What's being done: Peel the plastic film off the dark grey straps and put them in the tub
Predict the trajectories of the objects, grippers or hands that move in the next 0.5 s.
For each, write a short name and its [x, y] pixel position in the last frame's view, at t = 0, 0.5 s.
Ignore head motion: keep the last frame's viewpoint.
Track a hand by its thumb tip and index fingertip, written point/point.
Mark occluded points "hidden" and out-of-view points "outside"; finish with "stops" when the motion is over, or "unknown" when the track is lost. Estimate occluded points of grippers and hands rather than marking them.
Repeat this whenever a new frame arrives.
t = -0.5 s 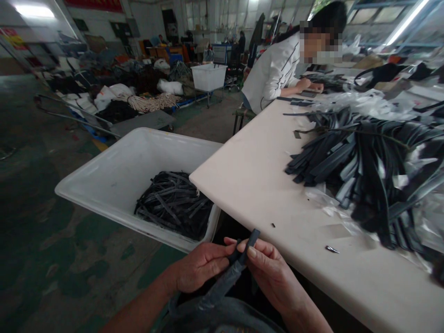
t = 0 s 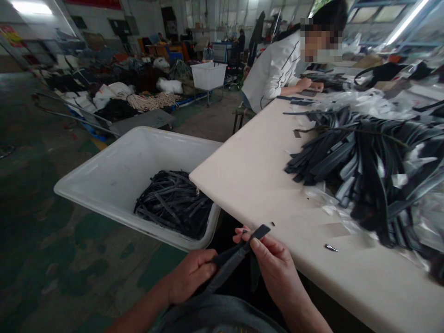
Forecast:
dark grey strap: [232, 260] [235, 249]
left hand: [220, 262]/[219, 277] [238, 263]/[243, 267]
right hand: [251, 238]/[241, 236] [235, 248]/[226, 244]

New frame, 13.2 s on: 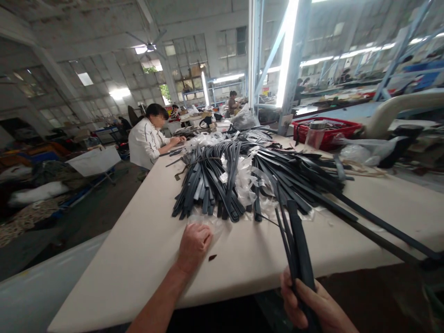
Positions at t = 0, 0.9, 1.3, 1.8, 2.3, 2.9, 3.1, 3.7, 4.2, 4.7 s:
bunch of dark grey straps: [298, 257] [243, 264] [241, 262] [244, 265] [213, 284] outside outside outside outside outside
clear plastic film sleeve: [207, 228] [222, 300] [227, 301] [202, 300] outside outside outside outside outside outside
dark grey strap: hidden [219, 269] [217, 272] [218, 276] [183, 315] outside outside outside outside outside
left hand: [211, 234]/[213, 241] [209, 327]/[217, 327] [210, 332]/[213, 310] [199, 311]/[202, 324] unknown
right hand: [293, 276]/[283, 285] [233, 285]/[237, 298] [232, 290]/[233, 298] [235, 297]/[237, 307] [201, 331]/outside outside outside outside outside outside

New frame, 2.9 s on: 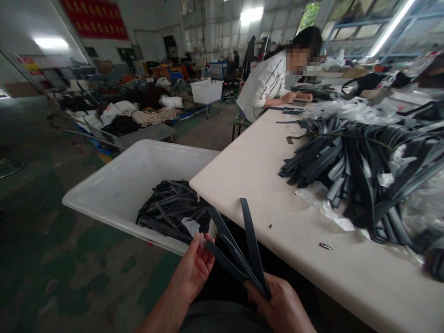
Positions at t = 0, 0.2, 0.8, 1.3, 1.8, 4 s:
bunch of dark grey straps: [246, 259] [243, 259] [232, 243] [238, 247] [249, 250] [316, 255]
clear plastic film sleeve: [192, 228] [198, 226] [193, 230] [191, 233] [203, 239] [198, 242]
dark grey strap: [225, 262] [226, 264] [213, 245] [219, 254] [227, 257] [198, 238]
left hand: [200, 237]/[201, 236] [205, 242]/[208, 243] [214, 248]/[219, 250] [216, 248]/[220, 249] [219, 247]/[222, 248] [202, 222]/[206, 218]
right hand: [247, 282]/[252, 300] [245, 281]/[247, 294] [236, 263]/[243, 283] [239, 264]/[246, 284] [246, 266]/[252, 285] [294, 280]/[282, 279]

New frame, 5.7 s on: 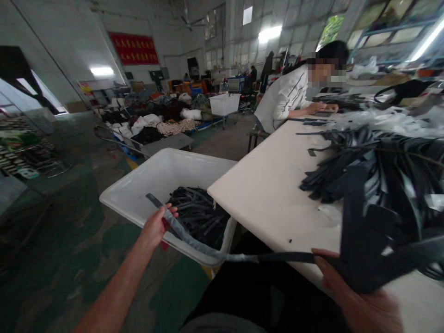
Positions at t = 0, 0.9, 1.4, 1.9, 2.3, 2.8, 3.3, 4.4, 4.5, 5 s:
bunch of dark grey straps: [368, 245] [376, 285] [387, 304] outside outside [391, 292] [415, 295] [418, 289] [403, 281] [421, 260]
clear plastic film sleeve: hidden hidden [406, 249] [385, 256] [378, 242] [377, 272] [346, 281] [351, 305] [351, 307] [336, 314]
left hand: [166, 206]/[171, 204] [242, 199]/[244, 197] [393, 302]/[372, 306] [375, 265]/[381, 255] [362, 260]/[366, 264] [344, 282]/[334, 285] [323, 257]/[315, 252] [309, 330]/[315, 294] [324, 316]/[321, 282] [316, 330]/[315, 332]
right hand: [311, 263]/[311, 251] [399, 310]/[331, 282] [365, 320]/[346, 315] outside outside [397, 332]/[367, 319] [398, 300]/[352, 291] [397, 299]/[357, 292] [385, 298]/[355, 302] [386, 261]/[364, 257]

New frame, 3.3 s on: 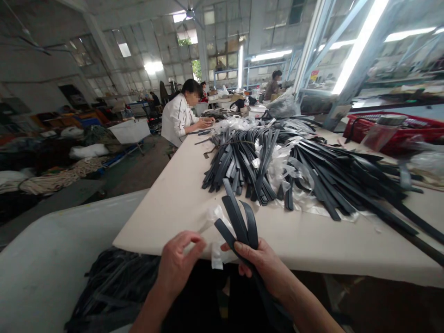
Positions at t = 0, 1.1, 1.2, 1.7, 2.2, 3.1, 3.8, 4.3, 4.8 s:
bunch of dark grey straps: [243, 229] [239, 227] [233, 227] [240, 207] [229, 210] [184, 279] [172, 290] [168, 288] [167, 282]
clear plastic film sleeve: [216, 250] [228, 262] [223, 265] [223, 277] [217, 295] [116, 310] [129, 313] [131, 319] [113, 307]
left hand: [205, 241]/[205, 239] [219, 307]/[218, 271] [219, 286]/[216, 259] [220, 302]/[228, 301] outside [134, 309]/[135, 310] [148, 312]/[147, 313] [152, 315]/[158, 316] [148, 309]/[158, 309]
right hand: [234, 241]/[226, 252] [230, 243]/[224, 251] [224, 247]/[222, 261] [228, 219]/[226, 222] [220, 225]/[218, 229] [176, 307]/[189, 328] [172, 315]/[182, 329] [166, 314]/[176, 329] [170, 306]/[186, 328]

